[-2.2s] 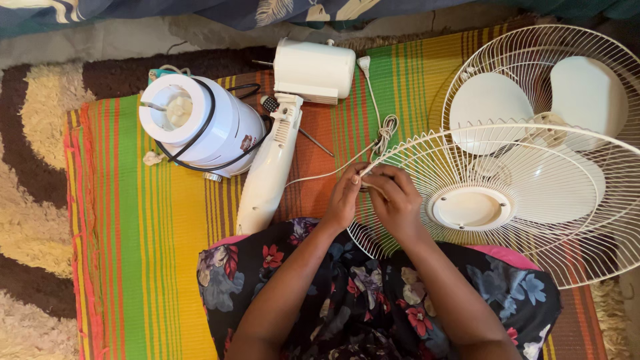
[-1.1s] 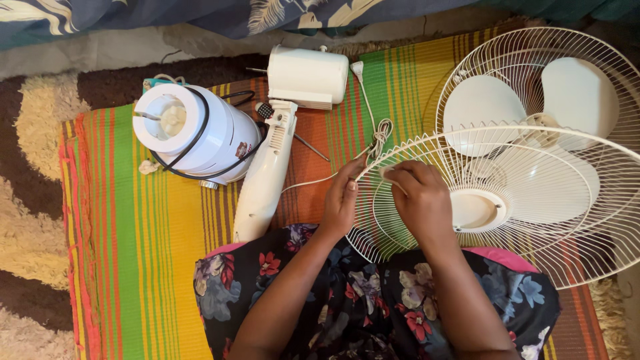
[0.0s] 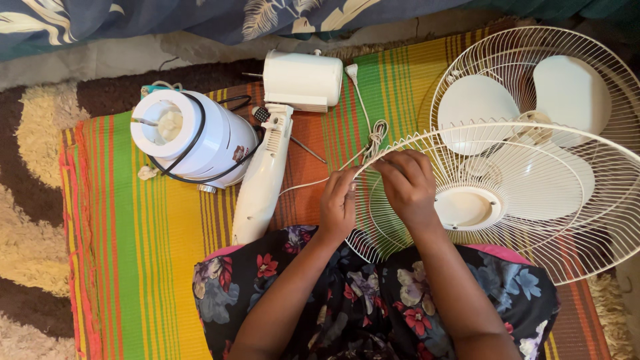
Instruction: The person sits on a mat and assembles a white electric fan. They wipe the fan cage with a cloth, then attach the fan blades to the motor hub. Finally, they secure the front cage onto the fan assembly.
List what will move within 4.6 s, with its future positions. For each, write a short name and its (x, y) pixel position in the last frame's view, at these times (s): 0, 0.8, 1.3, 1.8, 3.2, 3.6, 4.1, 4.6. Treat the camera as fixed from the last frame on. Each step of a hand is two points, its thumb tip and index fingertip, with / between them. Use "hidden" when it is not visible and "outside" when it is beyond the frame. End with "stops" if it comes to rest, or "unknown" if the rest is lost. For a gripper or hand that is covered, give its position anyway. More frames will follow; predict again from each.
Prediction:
white wire front fan cage with round center cap: (473, 205) (474, 205) (475, 207) (476, 206) (479, 207) (485, 209) stops
small off-white wiping cloth: hidden (396, 163) (384, 164) (397, 166) (398, 159) (421, 162) (413, 164) (416, 159)
right hand: (384, 164)/(377, 158) (401, 163)/(394, 155) (390, 162)/(384, 160) (401, 166)/(393, 160) (408, 160)/(401, 151) (430, 163)/(422, 154) (416, 157)/(416, 156) (424, 156)/(418, 149)

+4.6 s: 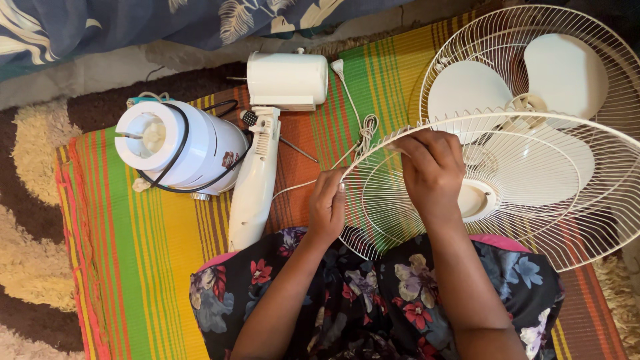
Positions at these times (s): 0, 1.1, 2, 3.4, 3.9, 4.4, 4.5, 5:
small off-white wiping cloth: (397, 149) (416, 148) (427, 147) (433, 146) (446, 144) (455, 129) (455, 127) (451, 146)
right hand: (405, 146)/(397, 139) (417, 143)/(423, 148) (433, 155)/(427, 142) (435, 148)/(433, 133) (451, 140)/(453, 131) (458, 137)/(450, 131) (455, 140)/(450, 131) (459, 153)/(449, 141)

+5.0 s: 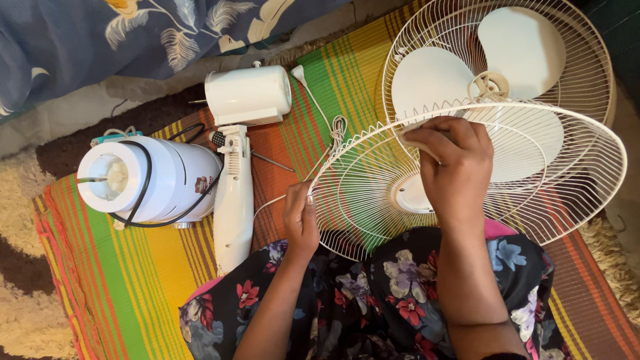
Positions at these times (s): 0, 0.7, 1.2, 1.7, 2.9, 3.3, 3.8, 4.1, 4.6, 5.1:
white wire front fan cage with round center cap: (450, 184) (450, 184) (449, 185) (445, 185) (451, 191) (447, 190) (454, 197) (449, 202) (488, 258) (494, 188)
small off-white wiping cloth: (413, 138) (440, 131) (422, 123) (434, 140) (440, 132) (470, 122) (475, 114) (470, 156) (492, 208) hidden
left hand: (309, 197)/(314, 180) (307, 198)/(312, 181) (308, 198)/(313, 182) (307, 198)/(312, 181) (444, 105)/(449, 81) (442, 80)/(435, 96) (459, 109)/(429, 114) (454, 127)/(428, 113) (425, 273)/(404, 246) (352, 243)/(354, 227)
right hand: (423, 144)/(409, 134) (437, 126)/(446, 120) (427, 124)/(418, 121) (440, 148)/(428, 134) (445, 136)/(443, 121) (472, 121)/(479, 113) (481, 117)/(481, 119) (464, 135)/(470, 126) (456, 214)/(470, 224) (379, 242)/(370, 243)

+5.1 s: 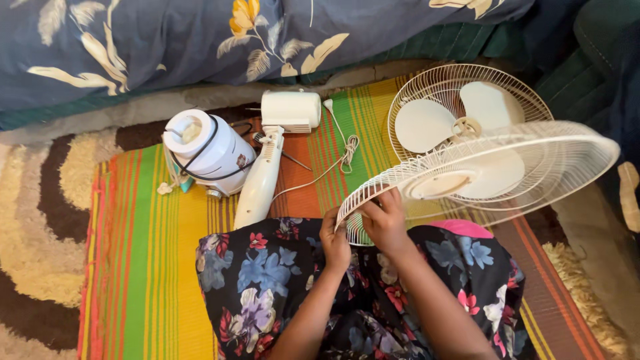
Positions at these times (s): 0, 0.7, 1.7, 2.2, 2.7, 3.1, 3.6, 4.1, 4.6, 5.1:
white wire front fan cage with round center cap: (455, 178) (420, 153) (394, 157) (378, 166) (394, 163) stops
small off-white wiping cloth: hidden hidden (317, 214) (305, 226) (322, 222) (331, 220) (329, 234) (327, 219) (335, 206) (325, 227)
left hand: (342, 219)/(345, 212) (334, 182)/(335, 159) (329, 174)/(323, 161) (300, 158)/(305, 156) (308, 169)/(314, 164) (319, 172)/(326, 165) (315, 169)/(325, 169) stops
right hand: (364, 207)/(357, 200) (330, 203)/(332, 188) (313, 215)/(312, 204) (308, 234)/(298, 222) (326, 225)/(320, 216) (331, 219)/(332, 212) (324, 235)/(327, 224) (325, 221)/(327, 213) (335, 206)/(337, 200) (320, 229)/(322, 221)

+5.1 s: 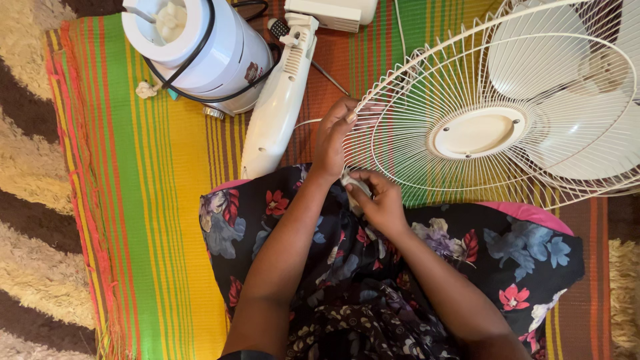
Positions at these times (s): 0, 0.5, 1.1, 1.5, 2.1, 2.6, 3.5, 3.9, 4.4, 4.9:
small off-white wiping cloth: (355, 185) (359, 174) (369, 165) (356, 182) (366, 169) (375, 160) (361, 172) (377, 165) (357, 178) (365, 169)
left hand: (352, 116)/(365, 113) (350, 117)/(365, 111) (351, 116)/(364, 112) (351, 118)/(364, 113) (349, 116)/(365, 111) (350, 120)/(366, 114) (344, 124)/(366, 117) stops
right hand: (349, 188)/(351, 176) (355, 172)/(359, 164) (365, 161)/(370, 153) (347, 183)/(350, 168) (364, 167)/(363, 159) (372, 157)/(374, 148) (354, 170)/(354, 163) (372, 161)/(374, 152) (348, 177)/(348, 164) (358, 163)/(361, 160)

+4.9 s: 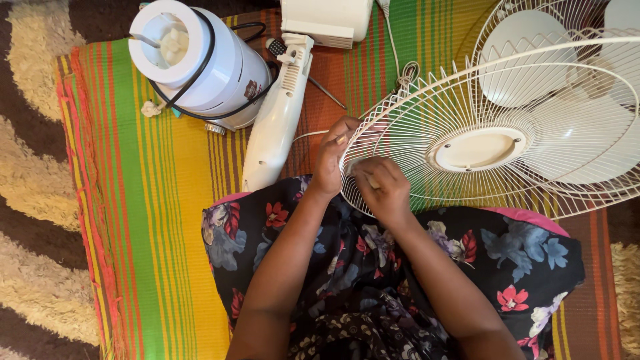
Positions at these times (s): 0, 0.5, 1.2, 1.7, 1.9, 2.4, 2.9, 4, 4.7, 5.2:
white wire front fan cage with round center cap: (485, 144) (487, 147) (489, 149) (488, 148) (489, 150) (488, 152) (487, 153) (493, 151) stops
small off-white wiping cloth: (366, 179) (366, 182) (361, 177) (369, 175) (359, 182) (356, 175) (374, 168) (366, 176) (381, 168) (371, 173)
right hand: (358, 173)/(361, 170) (357, 172)/(356, 168) (356, 174)/(359, 171) (362, 169)/(367, 165) (354, 180)/(352, 176) (355, 175)/(361, 169) (371, 167)/(376, 161) (354, 168)/(363, 165) (374, 163)/(385, 158) (358, 168)/(368, 162)

